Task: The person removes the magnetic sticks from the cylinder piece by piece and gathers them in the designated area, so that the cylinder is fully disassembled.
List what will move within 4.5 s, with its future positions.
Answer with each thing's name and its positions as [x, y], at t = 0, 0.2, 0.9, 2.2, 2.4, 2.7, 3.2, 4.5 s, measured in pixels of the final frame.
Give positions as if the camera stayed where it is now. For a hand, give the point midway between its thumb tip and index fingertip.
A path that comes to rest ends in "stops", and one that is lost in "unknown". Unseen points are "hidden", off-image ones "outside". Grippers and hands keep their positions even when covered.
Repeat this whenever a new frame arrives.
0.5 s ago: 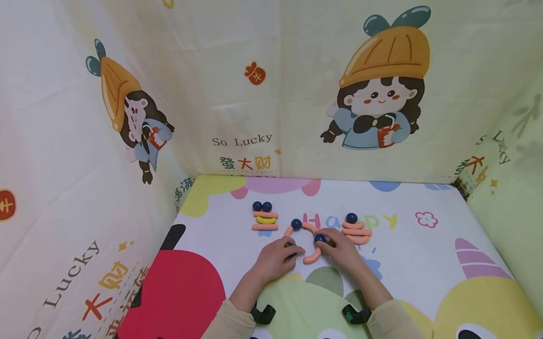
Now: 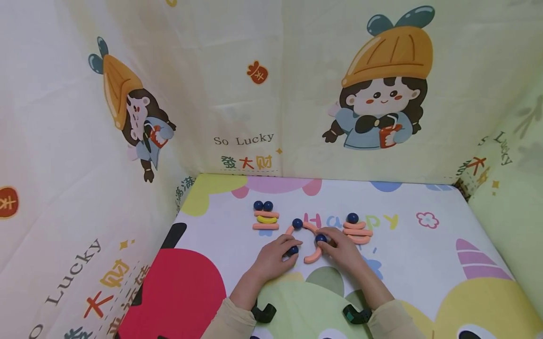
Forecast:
curved pink magnetic stick: [314, 257] [314, 257] [312, 257] [331, 250] [343, 249] [354, 249] [355, 248] hidden
right hand: [318, 238] [319, 239] [314, 260] [335, 255] [347, 253] [358, 252] [360, 249] [337, 249]

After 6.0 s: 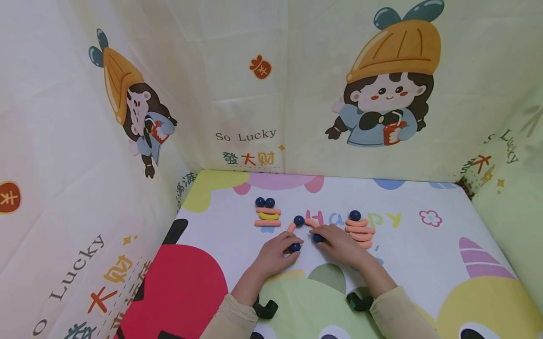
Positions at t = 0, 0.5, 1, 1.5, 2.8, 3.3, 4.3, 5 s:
dark blue magnetic ball: [319, 236] [321, 232] [351, 209] [367, 208] [370, 213] stops
left hand: [302, 250] [302, 250] [302, 251] [302, 251] [302, 251] [302, 251] [302, 247] [297, 240]
right hand: [315, 241] [319, 235] [350, 211] [367, 208] [363, 206] [324, 229] [314, 234] [314, 235]

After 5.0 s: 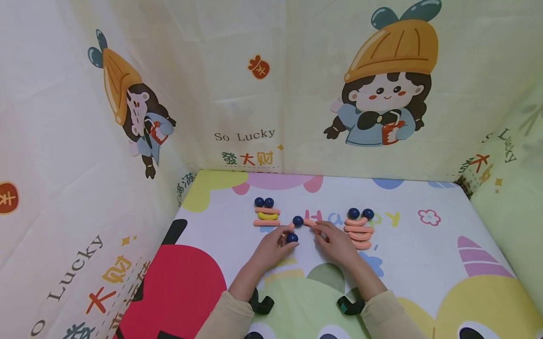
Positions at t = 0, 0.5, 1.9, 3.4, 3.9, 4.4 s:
dark blue magnetic ball: [292, 238] [276, 215] [253, 193] [257, 197] stops
left hand: [296, 239] [279, 216] [255, 193] [258, 200] [291, 230] [293, 233]

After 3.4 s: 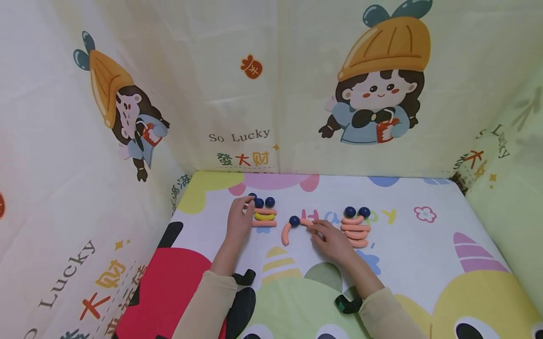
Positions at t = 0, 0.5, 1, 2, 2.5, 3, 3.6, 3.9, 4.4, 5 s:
curved pink magnetic stick: [285, 233] [285, 233] [285, 233] [283, 234] [270, 231] [265, 230] stops
left hand: [254, 201] [287, 230] [289, 233] [284, 238] [270, 233] [263, 232] [263, 231] [265, 229] [295, 226] [298, 222]

